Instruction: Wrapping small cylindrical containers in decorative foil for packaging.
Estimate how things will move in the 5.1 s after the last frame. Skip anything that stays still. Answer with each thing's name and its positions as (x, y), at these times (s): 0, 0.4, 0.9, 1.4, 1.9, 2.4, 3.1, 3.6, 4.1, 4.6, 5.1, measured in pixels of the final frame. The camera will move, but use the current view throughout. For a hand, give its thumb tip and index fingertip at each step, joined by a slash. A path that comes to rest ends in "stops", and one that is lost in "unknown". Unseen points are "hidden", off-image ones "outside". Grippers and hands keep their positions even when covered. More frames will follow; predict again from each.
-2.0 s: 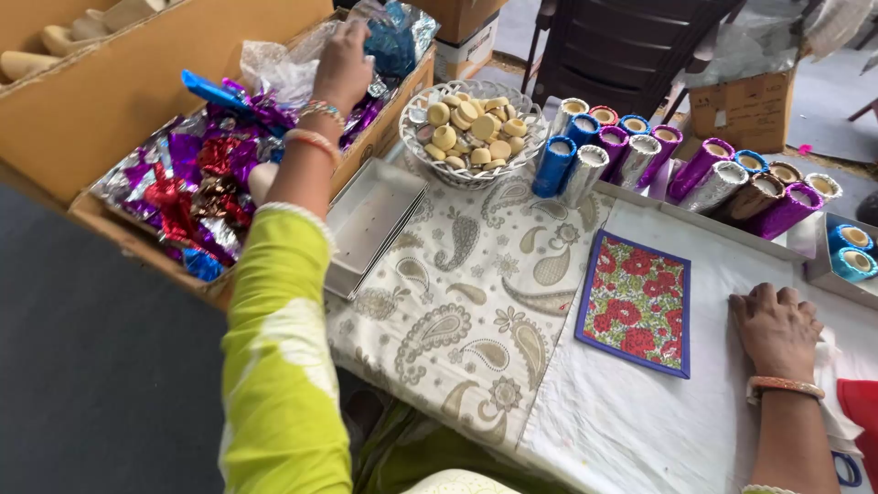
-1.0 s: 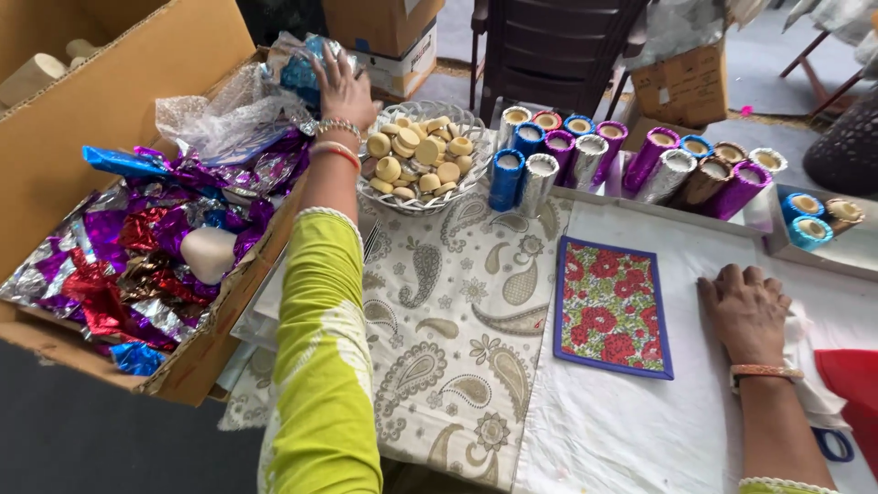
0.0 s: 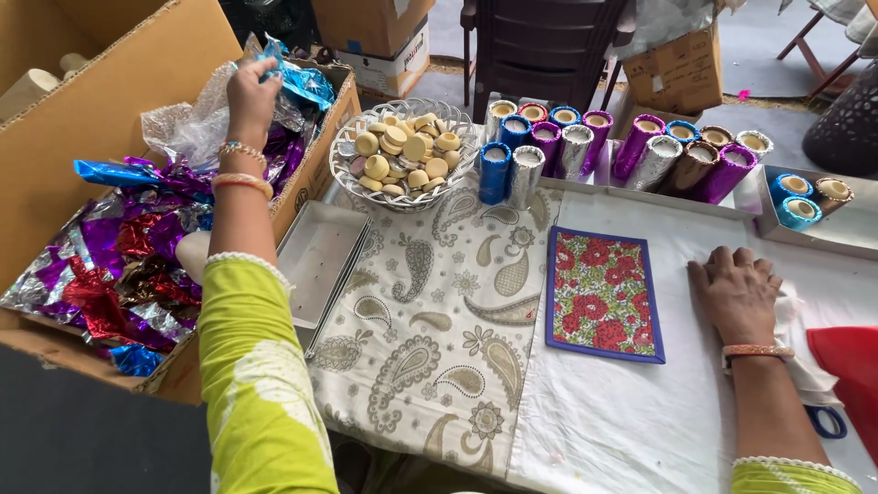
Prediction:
blue and silver foil sheet: hidden hidden hidden hidden (332, 107) (335, 114) (341, 113) (370, 90) (367, 100) (400, 103) (576, 232)
crumpled bunch of light blue foil: (299, 80) (288, 98) (294, 104) (288, 90) (274, 85) (282, 90) (288, 97) (296, 94) (270, 83) (281, 102) (326, 91)
left hand: (280, 74)/(276, 58) (315, 127)/(325, 122) (267, 96)/(270, 64) (307, 107)/(305, 98) (314, 126)/(316, 107) (293, 139)/(318, 88) (299, 148)/(272, 118) (284, 139)/(282, 134) (355, 130)/(338, 96) (319, 113)/(310, 98) (370, 89)/(358, 76)
right hand: (689, 266)/(715, 262) (690, 262)/(708, 252) (554, 256)/(556, 249) (438, 184)/(444, 154) (341, 136)/(322, 89) (348, 141)/(340, 139) (376, 154)/(360, 146) (403, 123)/(400, 118) (398, 110)/(401, 108) (444, 114)/(446, 112) (618, 214)/(611, 206)

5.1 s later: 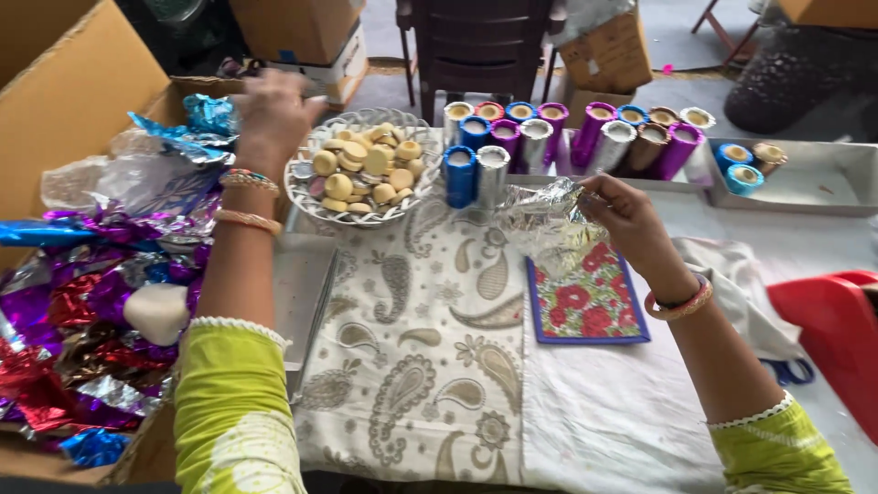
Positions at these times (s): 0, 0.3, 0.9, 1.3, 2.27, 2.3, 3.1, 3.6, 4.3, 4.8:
blue and silver foil sheet: (546, 222) (575, 259) (592, 217) (598, 215) (600, 251) (598, 247) (580, 268) (582, 266) (579, 273) (574, 280)
left hand: (322, 100)/(308, 88) (554, 199)/(562, 193) (571, 207)/(560, 208) (560, 207)/(562, 198) (585, 193)/(575, 194) (582, 191)/(572, 193) (584, 215)/(580, 211) (578, 206)/(574, 204) (598, 245)/(595, 206) (592, 228)/(590, 221)
right hand: (584, 200)/(576, 194) (602, 222)/(594, 224) (626, 210)/(627, 211) (645, 201)/(668, 187) (631, 201)/(632, 210) (631, 200)/(635, 210) (624, 218)/(622, 195) (616, 228)/(612, 199) (617, 229)/(613, 202) (611, 226)/(603, 209)

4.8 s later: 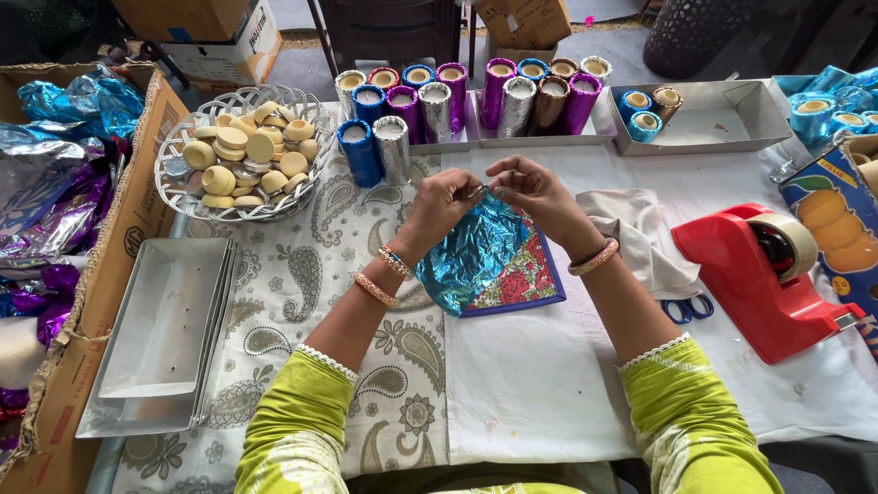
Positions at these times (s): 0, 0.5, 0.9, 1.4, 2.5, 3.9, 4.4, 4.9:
blue and silver foil sheet: (472, 250) (466, 248) (462, 242) (471, 273) (487, 255) (488, 250) (488, 258) (490, 244)
left hand: (483, 194)/(480, 188) (466, 185)/(463, 187) (461, 187)/(458, 186) (475, 222)/(477, 212) (481, 219)/(482, 190) (475, 198)/(471, 187) (481, 197)/(479, 179) (490, 194)/(479, 189)
right hand: (497, 190)/(489, 174) (492, 193)/(493, 175) (526, 174)/(532, 160) (516, 180)/(520, 169) (503, 212)/(494, 188) (506, 223)/(502, 215) (521, 264)/(498, 251) (499, 199)/(497, 197)

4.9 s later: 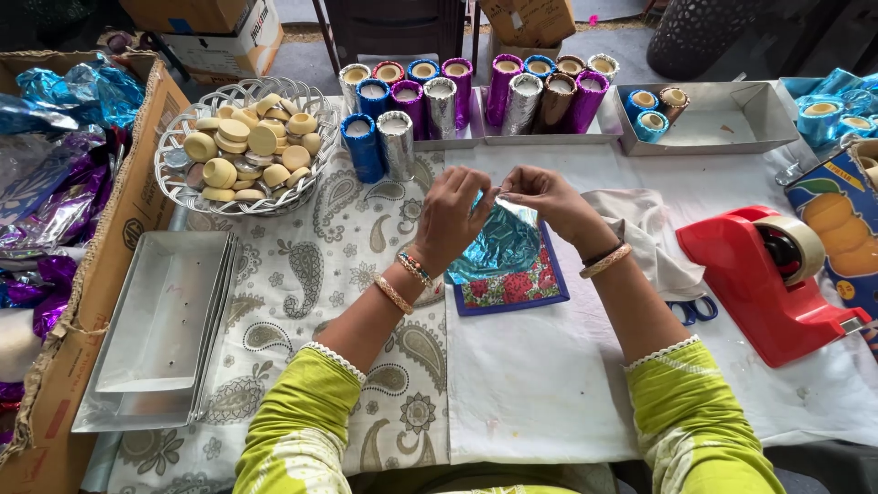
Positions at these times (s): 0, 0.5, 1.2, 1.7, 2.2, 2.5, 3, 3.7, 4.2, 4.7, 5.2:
blue and silver foil sheet: (494, 242) (495, 228) (494, 236) (488, 227) (481, 201) (489, 202) (502, 214) (520, 230) (517, 227) (522, 234) (523, 233)
left hand: (495, 192)/(485, 186) (499, 205)/(490, 222) (491, 212)/(486, 224) (480, 202)/(480, 217) (461, 178)/(466, 195) (452, 154)/(454, 151) (472, 171)/(457, 190) (547, 281)/(522, 272) (537, 262)/(521, 201) (514, 281)/(514, 221) (526, 253)/(512, 200)
right hand: (504, 197)/(501, 195) (508, 191)/(505, 192) (513, 189)/(504, 193) (525, 192)/(527, 191) (521, 177)/(518, 168) (510, 197)/(503, 190) (536, 170)/(540, 182) (544, 172)/(525, 182) (526, 183)/(526, 178) (531, 199)/(536, 182) (532, 195)/(538, 181)

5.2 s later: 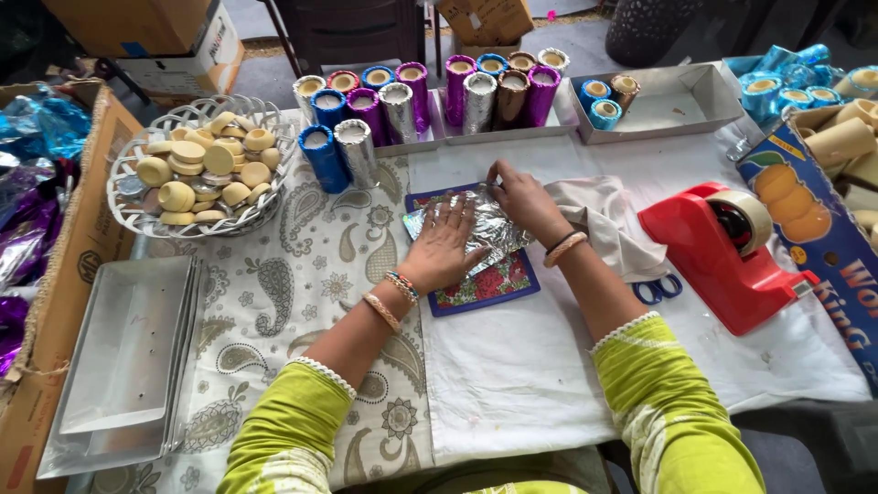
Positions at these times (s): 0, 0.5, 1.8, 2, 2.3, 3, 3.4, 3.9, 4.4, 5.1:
blue and silver foil sheet: (469, 228) (479, 225) (428, 227) stops
small beige cylindrical container: hidden hidden (644, 131) (495, 207) (477, 216) (469, 219) (470, 213) (471, 206) (474, 199) (491, 215)
off-white wiping cloth: (612, 225) (612, 225) (612, 225) (612, 225) (596, 227) (503, 222) (494, 210) (487, 205) (509, 254) (518, 242)
left hand: (489, 248)/(471, 198) (489, 255)/(486, 207) (501, 238)/(499, 189) (502, 247)/(492, 176) (493, 240)/(484, 203) (487, 237)/(477, 194) (483, 221)/(470, 190) (496, 230)/(475, 191) (496, 222)/(481, 182) (465, 187)/(497, 190)
right hand: (490, 191)/(495, 177) (507, 181)/(514, 175) (664, 149)/(667, 126) (510, 217)/(500, 200) (553, 216)/(555, 181) (489, 232)/(481, 219) (483, 214)/(487, 205) (479, 237)/(486, 217) (537, 183)/(537, 178) (538, 187)/(527, 169)

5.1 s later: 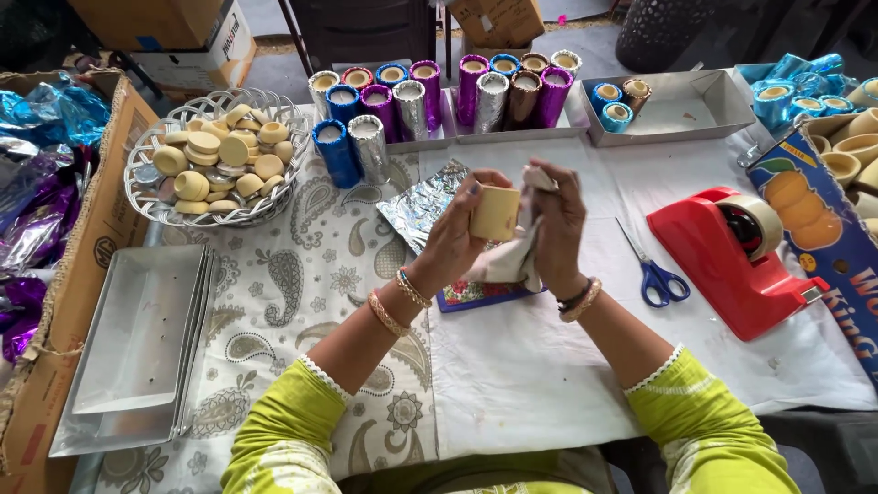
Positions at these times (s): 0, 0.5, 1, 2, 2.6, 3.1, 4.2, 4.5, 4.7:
small beige cylindrical container: (495, 213) (480, 203) (479, 202) (453, 186) (458, 192) hidden (489, 235) (494, 220) (469, 201)
off-white wiping cloth: (521, 240) (509, 246) (510, 250) (519, 256) (525, 284) (501, 235) (503, 275) (558, 228) (629, 164)
left hand: (470, 183)/(502, 188) (464, 184)/(481, 181) (459, 182)/(481, 182) (431, 161)/(459, 161) (438, 164)/(457, 162) (480, 206)/(498, 202) (509, 256)/(515, 191) (508, 250)/(510, 205) (486, 225)/(482, 183)
right hand: (543, 187)/(533, 169) (499, 211)/(508, 205) (513, 213)/(505, 201) (499, 217)/(503, 209) (483, 265)/(477, 255) (508, 220)/(489, 186) (503, 223)/(501, 220) (564, 175)/(570, 195) (642, 147)/(654, 174)

